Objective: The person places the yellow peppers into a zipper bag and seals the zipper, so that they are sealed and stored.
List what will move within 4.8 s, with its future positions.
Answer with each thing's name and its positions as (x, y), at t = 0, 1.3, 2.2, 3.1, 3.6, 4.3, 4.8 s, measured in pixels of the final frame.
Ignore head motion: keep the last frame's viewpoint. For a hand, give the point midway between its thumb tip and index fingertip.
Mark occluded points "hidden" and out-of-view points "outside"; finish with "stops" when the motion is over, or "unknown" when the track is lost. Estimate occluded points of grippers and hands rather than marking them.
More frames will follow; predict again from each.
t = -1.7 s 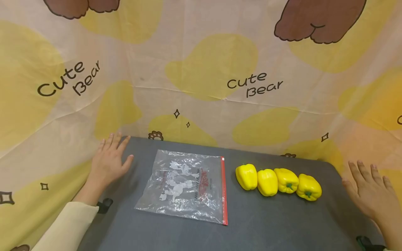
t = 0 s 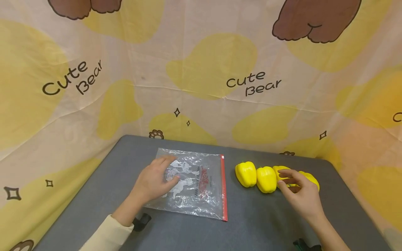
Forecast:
left hand: (176, 167) (210, 181) (213, 188) (213, 188) (214, 187) (214, 185) (215, 180)
right hand: (277, 178) (227, 186) (222, 187) (221, 183) (221, 183) stops

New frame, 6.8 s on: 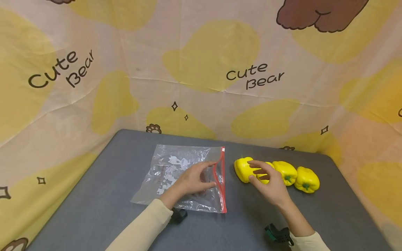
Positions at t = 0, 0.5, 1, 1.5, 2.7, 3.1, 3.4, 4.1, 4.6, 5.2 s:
yellow bell pepper: (307, 179) (307, 179) (307, 179) (307, 179) (309, 180) (315, 180) (317, 177) (286, 170) (258, 169) (234, 173)
right hand: (247, 170) (272, 165) (298, 166) (306, 173) (308, 177) (316, 177) (317, 173) (287, 167) (257, 167) (233, 171)

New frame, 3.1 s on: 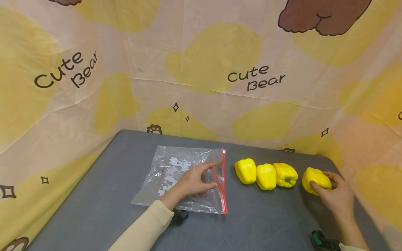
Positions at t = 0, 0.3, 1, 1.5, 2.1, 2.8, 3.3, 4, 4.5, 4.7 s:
yellow bell pepper: (316, 181) (318, 179) (287, 171) (259, 171) (235, 175) (226, 177) (222, 181) (221, 181) (217, 179) (215, 178)
right hand: (316, 178) (317, 175) (288, 169) (258, 168) (234, 173) (225, 176) (223, 179) (226, 181) (224, 179) (223, 179)

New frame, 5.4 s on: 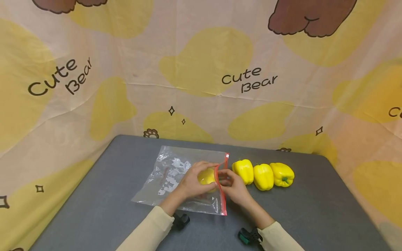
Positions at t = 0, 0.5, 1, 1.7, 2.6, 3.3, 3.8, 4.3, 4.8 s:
yellow bell pepper: (282, 175) (282, 175) (282, 175) (282, 175) (282, 173) (282, 172) (286, 167) (278, 166) (259, 170)
right hand: (214, 180) (218, 180) (237, 175) (271, 165) (279, 167) (281, 168) (287, 164) (282, 164) (262, 168)

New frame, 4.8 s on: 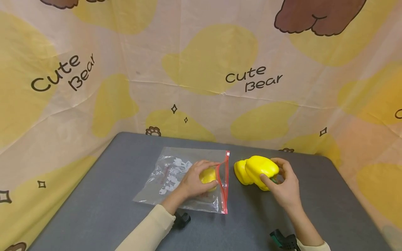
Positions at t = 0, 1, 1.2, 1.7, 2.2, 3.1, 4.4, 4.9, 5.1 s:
yellow bell pepper: (262, 172) (233, 182) (232, 182) (231, 182) (229, 182) (228, 185) (219, 188) (214, 187) (213, 188)
right hand: (265, 168) (234, 178) (233, 178) (230, 179) (231, 180) (232, 184) (225, 185) (222, 185) (221, 184)

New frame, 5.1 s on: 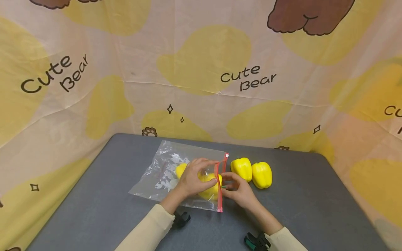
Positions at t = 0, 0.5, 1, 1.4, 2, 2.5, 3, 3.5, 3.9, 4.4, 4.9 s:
right hand: (218, 183) (214, 183) (211, 183) (217, 182) (230, 177) (250, 166) (254, 164) (256, 166) (260, 166) (263, 165) (254, 173)

